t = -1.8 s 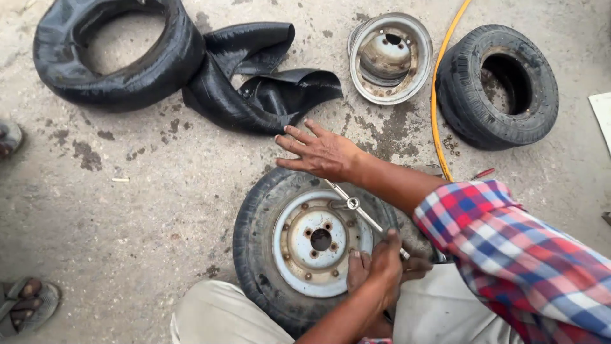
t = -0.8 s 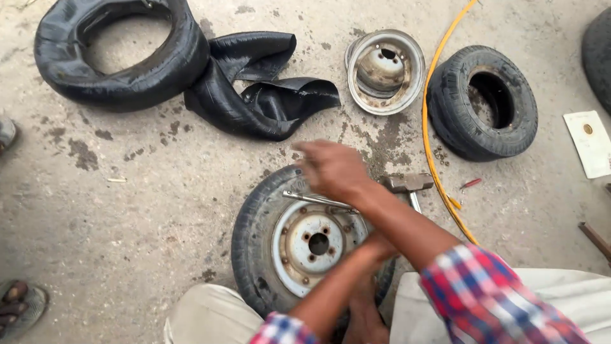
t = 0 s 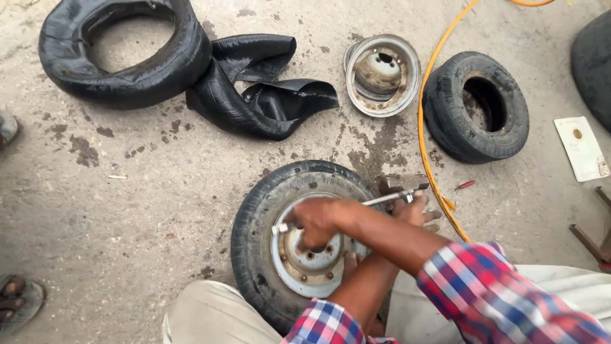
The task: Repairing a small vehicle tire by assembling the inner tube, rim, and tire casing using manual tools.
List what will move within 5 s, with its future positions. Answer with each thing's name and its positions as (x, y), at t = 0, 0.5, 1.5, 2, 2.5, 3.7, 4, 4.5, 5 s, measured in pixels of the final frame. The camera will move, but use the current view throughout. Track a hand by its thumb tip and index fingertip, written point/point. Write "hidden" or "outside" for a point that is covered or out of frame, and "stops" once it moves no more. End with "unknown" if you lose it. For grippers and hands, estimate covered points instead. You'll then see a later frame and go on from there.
metal cross lug wrench: (351, 207) (359, 206) (351, 195) (354, 206) (346, 209) (354, 200) (371, 185) (332, 198) (323, 199)
left hand: (428, 199)/(414, 208) (346, 250)/(326, 239) (451, 252)/(423, 215) (257, 232)/(252, 228) (196, 260)/(186, 257) (198, 257)/(197, 257) (200, 256)/(198, 257) (204, 250)/(202, 250) (316, 192)/(314, 167)
right hand: (300, 252)/(286, 226) (364, 172)/(369, 178) (333, 214)/(315, 169) (367, 194)/(341, 191) (342, 210)/(344, 188) (341, 206)/(348, 183) (358, 186)/(360, 173) (319, 195)/(327, 183) (313, 222)/(332, 202)

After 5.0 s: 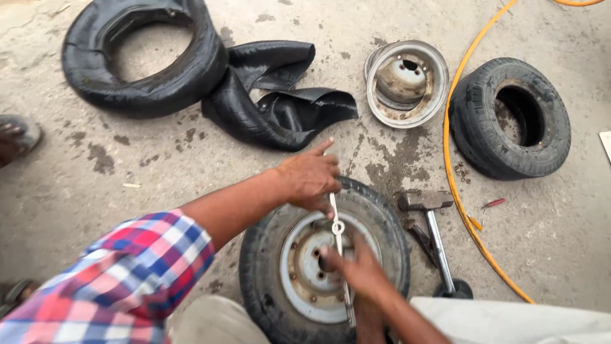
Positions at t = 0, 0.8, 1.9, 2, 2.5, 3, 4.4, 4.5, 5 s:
metal cross lug wrench: (338, 227) (325, 237) (327, 221) (341, 227) (346, 218) (351, 225) (364, 224) (365, 216) (368, 232)
left hand: (331, 222)/(330, 193) (313, 221)/(292, 206) (418, 265)/(415, 274) (422, 267)/(419, 275) (320, 219)/(304, 201) (402, 233)/(404, 236) (347, 232)/(330, 215) (342, 237)/(323, 234) (451, 250)/(438, 235)
right hand: (325, 251)/(347, 229) (357, 247)/(355, 269) (275, 201)/(266, 192) (271, 218)/(260, 207) (412, 212)/(400, 224) (270, 211)/(270, 202) (433, 198)/(418, 199) (415, 173)/(407, 175) (355, 224)/(351, 211)

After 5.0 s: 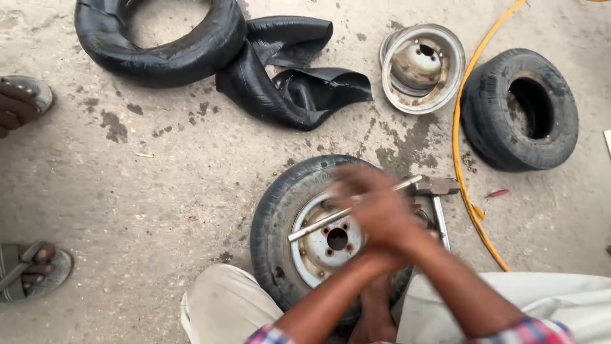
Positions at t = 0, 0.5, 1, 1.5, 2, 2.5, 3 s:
metal cross lug wrench: (353, 208) (346, 199) (345, 200) (353, 199) (347, 190) (335, 209) (321, 220)
left hand: (430, 228)/(420, 215) (401, 241)/(396, 233) (282, 269)/(278, 259) (202, 250)/(195, 247) (202, 249)/(200, 247) stops
right hand: (339, 198)/(337, 187) (293, 177)/(298, 160) (349, 204)/(355, 212) (346, 209)/(324, 208) (334, 198)/(337, 184) (318, 213)/(324, 203) (304, 226)/(314, 210)

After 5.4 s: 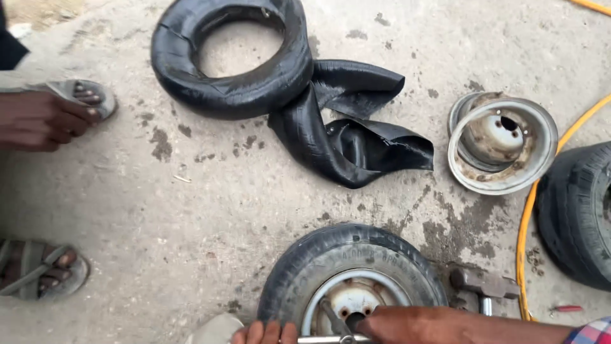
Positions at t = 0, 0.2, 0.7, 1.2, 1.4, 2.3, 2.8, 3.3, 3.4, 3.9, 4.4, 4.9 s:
metal cross lug wrench: (344, 337) (353, 337) (366, 329) (352, 307) (358, 318) (352, 318) (364, 326) (351, 328) (356, 331) (361, 313) (352, 328) (369, 308)
left hand: (302, 339)/(289, 338) outside/(292, 343) outside outside outside/(395, 342) outside (333, 327)/(303, 316) (414, 305)/(428, 316) (426, 332)/(431, 338) (344, 329)/(322, 332) (445, 343)/(436, 337) outside/(358, 337)
right hand: outside outside/(374, 329) (413, 274)/(412, 282) (284, 340)/(261, 306) (385, 317)/(387, 310) (283, 341)/(267, 304) (439, 339)/(415, 331) outside/(261, 334) outside/(265, 340) (419, 267)/(411, 262) (325, 339)/(325, 308) (355, 253)/(362, 243)

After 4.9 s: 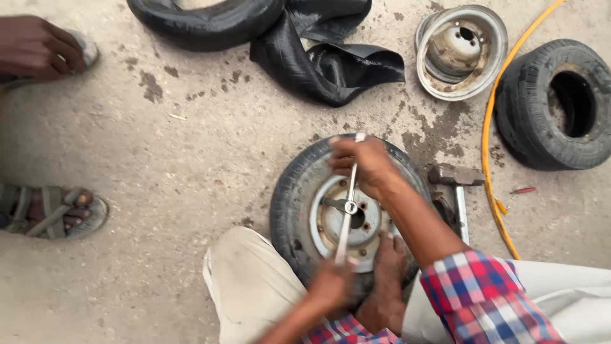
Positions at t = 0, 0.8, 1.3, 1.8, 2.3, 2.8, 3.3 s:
metal cross lug wrench: (350, 207) (340, 199) (327, 206) (328, 201) (340, 205) (366, 185) (411, 180)
left hand: (360, 252)/(345, 241) (388, 303)/(362, 265) (291, 224)/(275, 206) (277, 278)/(274, 281) (290, 224)/(257, 196) (308, 225)/(262, 187) (306, 220)/(259, 180)
right hand: (331, 153)/(337, 150) (295, 199)/(307, 171) (343, 219)/(363, 211) (326, 212)/(304, 196) (335, 211)/(323, 204) (354, 199)/(361, 192) (394, 188)/(397, 186)

